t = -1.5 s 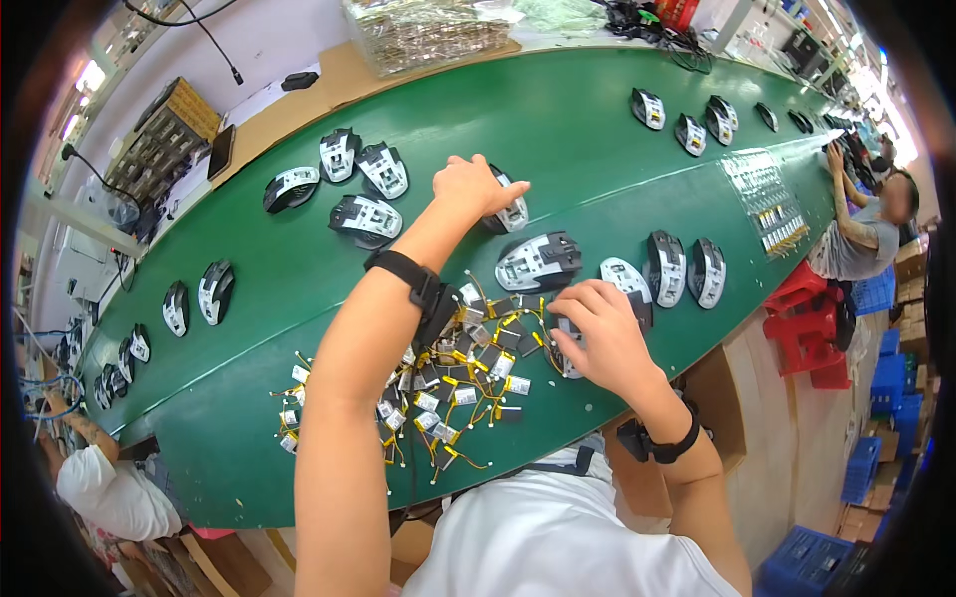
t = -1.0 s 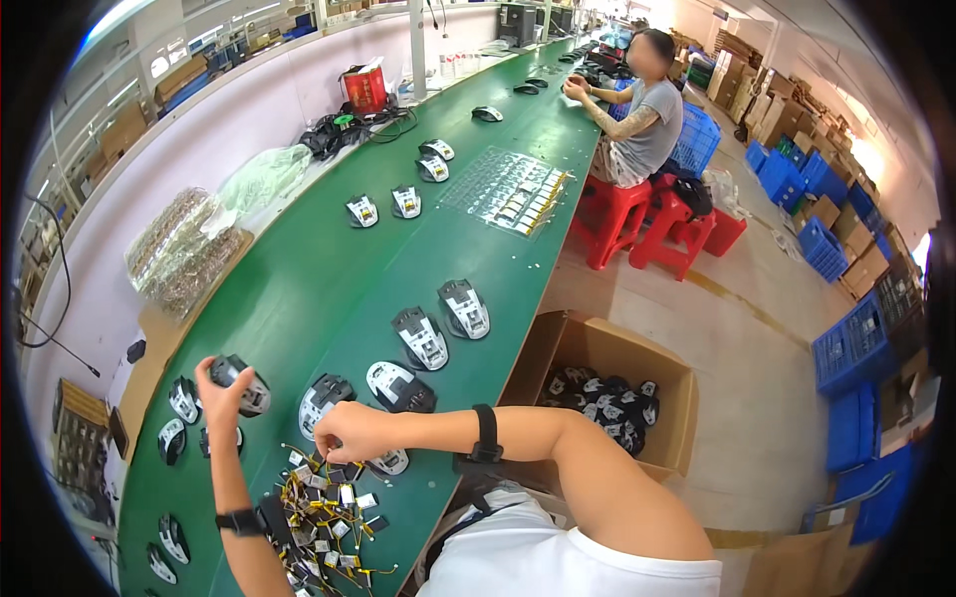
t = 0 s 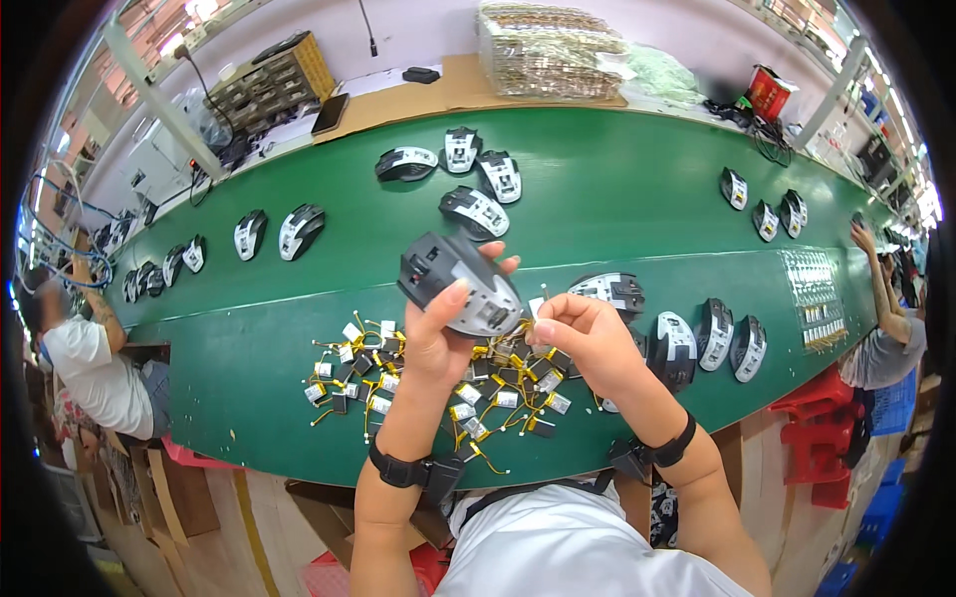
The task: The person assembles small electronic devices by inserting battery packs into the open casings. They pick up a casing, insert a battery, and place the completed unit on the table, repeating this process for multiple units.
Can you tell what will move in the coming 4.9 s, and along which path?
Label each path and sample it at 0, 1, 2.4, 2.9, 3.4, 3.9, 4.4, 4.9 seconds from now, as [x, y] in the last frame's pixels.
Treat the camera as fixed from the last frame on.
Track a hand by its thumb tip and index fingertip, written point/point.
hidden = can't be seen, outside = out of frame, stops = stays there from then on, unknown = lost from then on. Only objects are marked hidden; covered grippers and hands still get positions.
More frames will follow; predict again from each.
black and silver mouse casing: [460, 287] [482, 326] [465, 324] [442, 334] [456, 344] [471, 350] [471, 313] [475, 303]
small battery pack with yellow wires: hidden hidden hidden hidden hidden hidden [554, 327] [532, 312]
left hand: [463, 288]/[472, 242] [437, 280]/[496, 263] [403, 288]/[470, 285] [369, 346]/[422, 244] [381, 364]/[436, 254] [414, 373]/[465, 262] [410, 294]/[459, 244] [418, 285]/[458, 247]
right hand: [540, 324]/[534, 325] [543, 374]/[550, 365] [520, 369]/[508, 368] [509, 366]/[490, 368] [502, 385]/[491, 392] [510, 388]/[506, 403] [573, 334]/[575, 302] [536, 319]/[522, 291]

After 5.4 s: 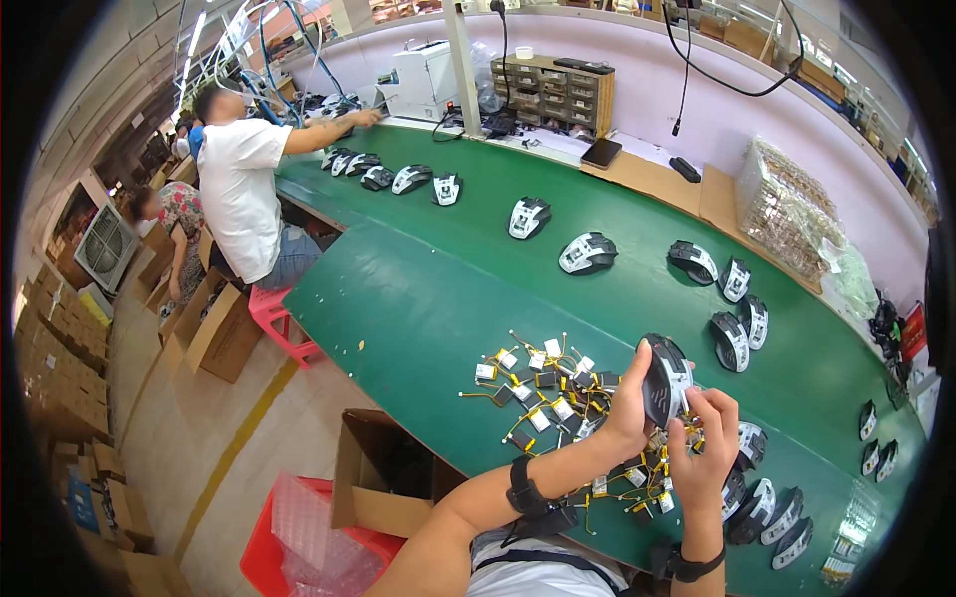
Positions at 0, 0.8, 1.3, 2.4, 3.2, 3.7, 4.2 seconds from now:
black and silver mouse casing: [665, 382] [675, 397] [680, 398] [679, 391] [653, 373] [670, 390] [708, 399]
small battery pack with yellow wires: [693, 422] [692, 422] [695, 434] [695, 420] [677, 391] [699, 422] hidden
left hand: [636, 345]/[673, 346] [650, 354]/[691, 360] [649, 350]/[701, 357] [657, 345]/[695, 362] [615, 335]/[663, 344] [633, 343]/[682, 346] [670, 374]/[697, 343]
right hand: [679, 420]/[695, 392] [696, 438]/[703, 425] [674, 446]/[684, 442] [692, 440]/[698, 433] [660, 439]/[674, 402] [681, 445]/[685, 426] [665, 431]/[711, 366]

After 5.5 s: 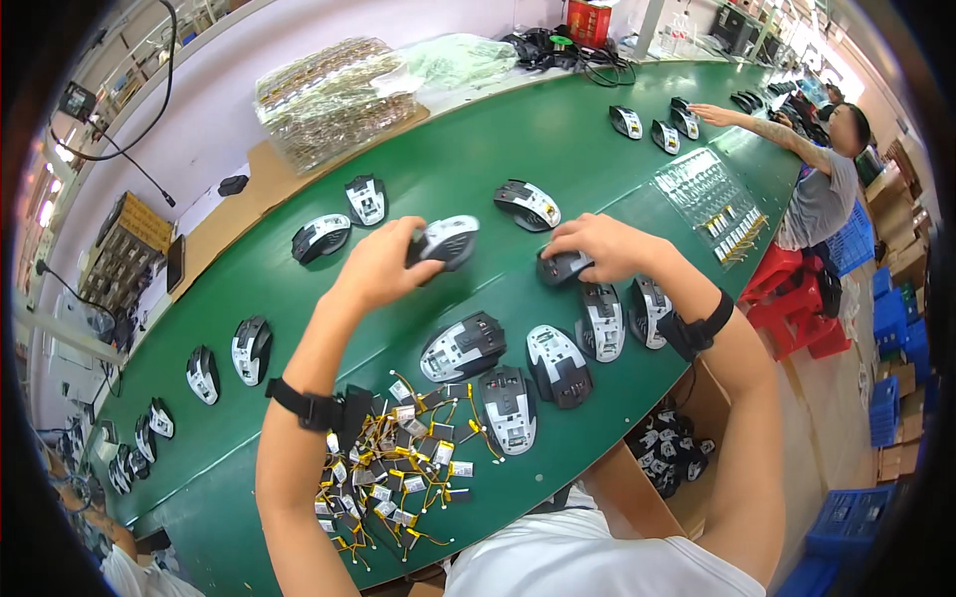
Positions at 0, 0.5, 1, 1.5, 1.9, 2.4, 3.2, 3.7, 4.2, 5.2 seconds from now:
black and silver mouse casing: [251, 349] [251, 349] [251, 349] [251, 349] [251, 349] [251, 349] [295, 371] [316, 438] [324, 440] [359, 447]
black and silver mouse casing: [321, 237] [321, 237] [343, 228] [364, 241] [546, 363] [545, 347] stops
black and silver mouse casing: [366, 199] [366, 199] [380, 195] [428, 223] [603, 290] [590, 298] stops
black and silver mouse casing: [565, 266] [580, 263] [582, 254] stops
black and silver mouse casing: [444, 243] [540, 314] [525, 310] stops
left hand: [435, 269]/[422, 229] [533, 346]/[526, 294] [335, 246]/[316, 211] [367, 258]/[336, 246] [530, 397]/[516, 345] [406, 313]/[378, 292] [275, 357]/[276, 335] [263, 446]/[286, 418] [285, 462]/[297, 414] [299, 452]/[325, 415]
right hand: [589, 277]/[550, 256] [586, 268]/[569, 251] [368, 203]/[377, 168] [445, 243]/[412, 208] [635, 298]/[591, 265] [582, 333]/[554, 306] [426, 367]/[418, 366] [421, 390]/[415, 386] [387, 431]/[388, 424] [409, 482]/[389, 483]

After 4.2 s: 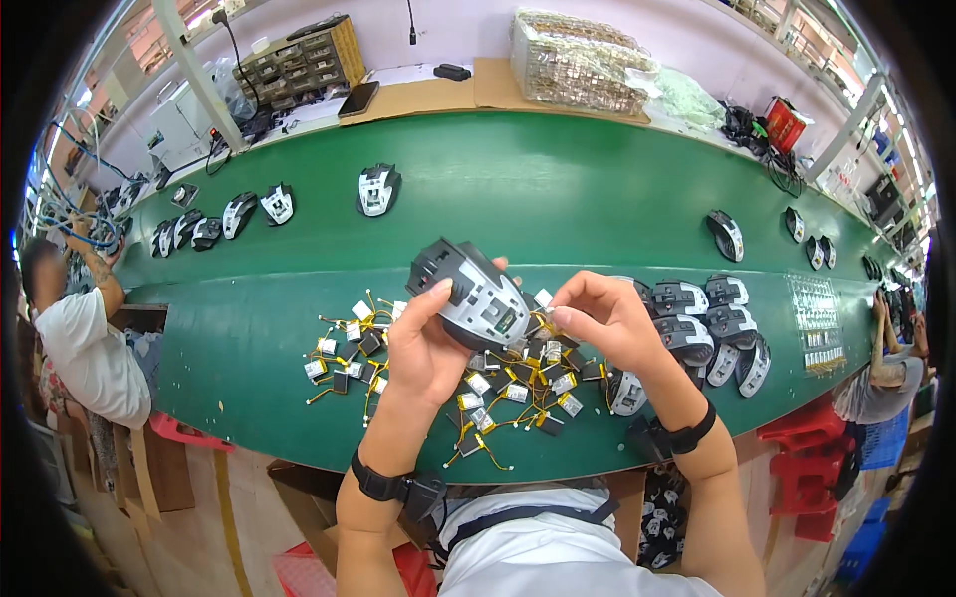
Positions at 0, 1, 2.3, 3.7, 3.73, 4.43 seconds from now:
black and silver mouse casing: [471, 296] [492, 326] [466, 355] [474, 339] [472, 339] [467, 334]
left hand: [441, 281]/[475, 251] [449, 287]/[495, 272] [405, 351]/[452, 264] [425, 305]/[482, 270] [423, 306]/[479, 271] [417, 301]/[475, 267]
right hand: [558, 314]/[554, 312] [546, 374]/[536, 361] [522, 393]/[494, 390] [521, 369]/[530, 336] [518, 374]/[526, 338] [516, 390]/[526, 362]

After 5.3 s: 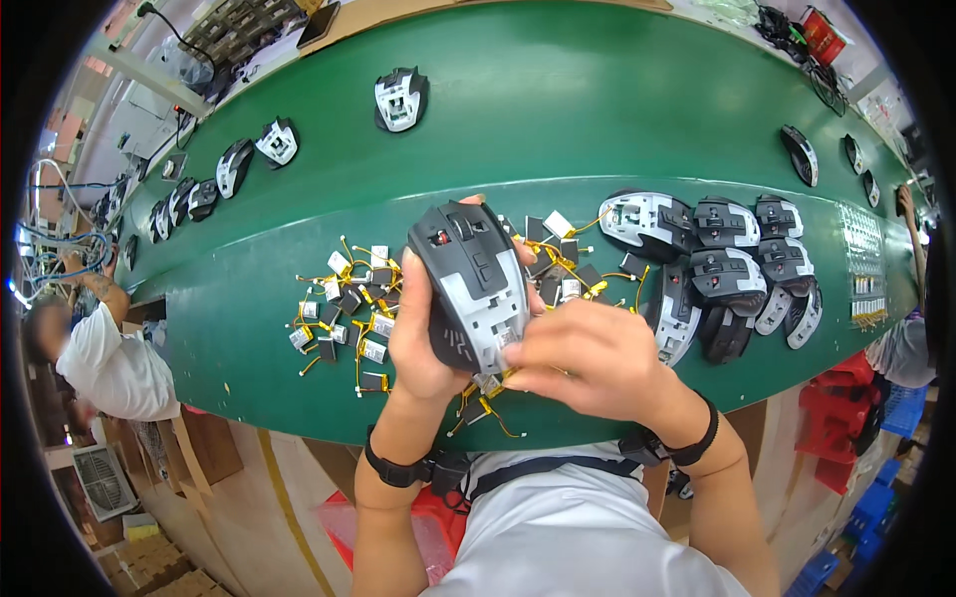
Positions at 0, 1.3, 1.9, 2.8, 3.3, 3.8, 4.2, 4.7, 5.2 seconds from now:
black and silver mouse casing: [471, 287] [467, 284] [447, 272] [508, 139] [543, 121] [557, 137] stops
black and silver mouse casing: [399, 99] [399, 99] [399, 99] [399, 99] [399, 99] [468, 50] [471, 272] [439, 311] [469, 308]
small battery pack with yellow wires: [508, 355] [502, 304] [496, 289] [553, 208] [542, 142] [560, 153] stops
small battery pack with yellow wires: hidden hidden hidden hidden hidden hidden [614, 306] [578, 358] hidden
left hand: [392, 254]/[475, 199] [386, 266]/[455, 215] [388, 260]/[446, 212] [444, 99]/[478, 110] [521, 92]/[492, 82] [479, 84]/[423, 63] [453, 239]/[466, 189] [400, 240]/[474, 202] [416, 243]/[488, 217]
right hand: [514, 378]/[518, 348] [516, 350]/[517, 323] [540, 344]/[509, 307] [602, 258]/[601, 242] [547, 251]/[550, 246] [539, 264]/[538, 253] [557, 293]/[558, 285] [540, 331]/[536, 321] [551, 358]/[543, 338]

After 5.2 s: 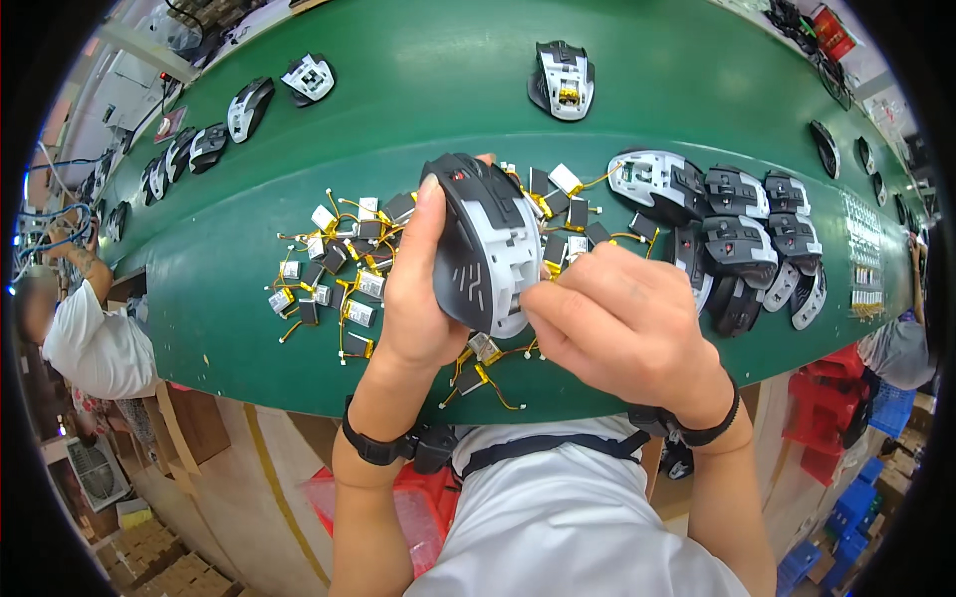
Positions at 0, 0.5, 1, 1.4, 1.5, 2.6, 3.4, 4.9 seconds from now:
black and silver mouse casing: [484, 245] [502, 250] [484, 247] [484, 242] [490, 245] [450, 274] [449, 299] [457, 213]
left hand: [414, 188]/[494, 165] [423, 192]/[499, 172] [407, 196]/[489, 168] [405, 196]/[492, 170] [408, 196]/[494, 173] [345, 273]/[398, 140] [383, 278]/[437, 171] [383, 206]/[464, 159]
right hand: [561, 321]/[555, 296] [559, 317]/[569, 307] [557, 311]/[544, 299] [551, 303]/[538, 295] [548, 306]/[538, 305] [526, 333]/[517, 344] [521, 351]/[504, 345] [555, 304]/[540, 266]

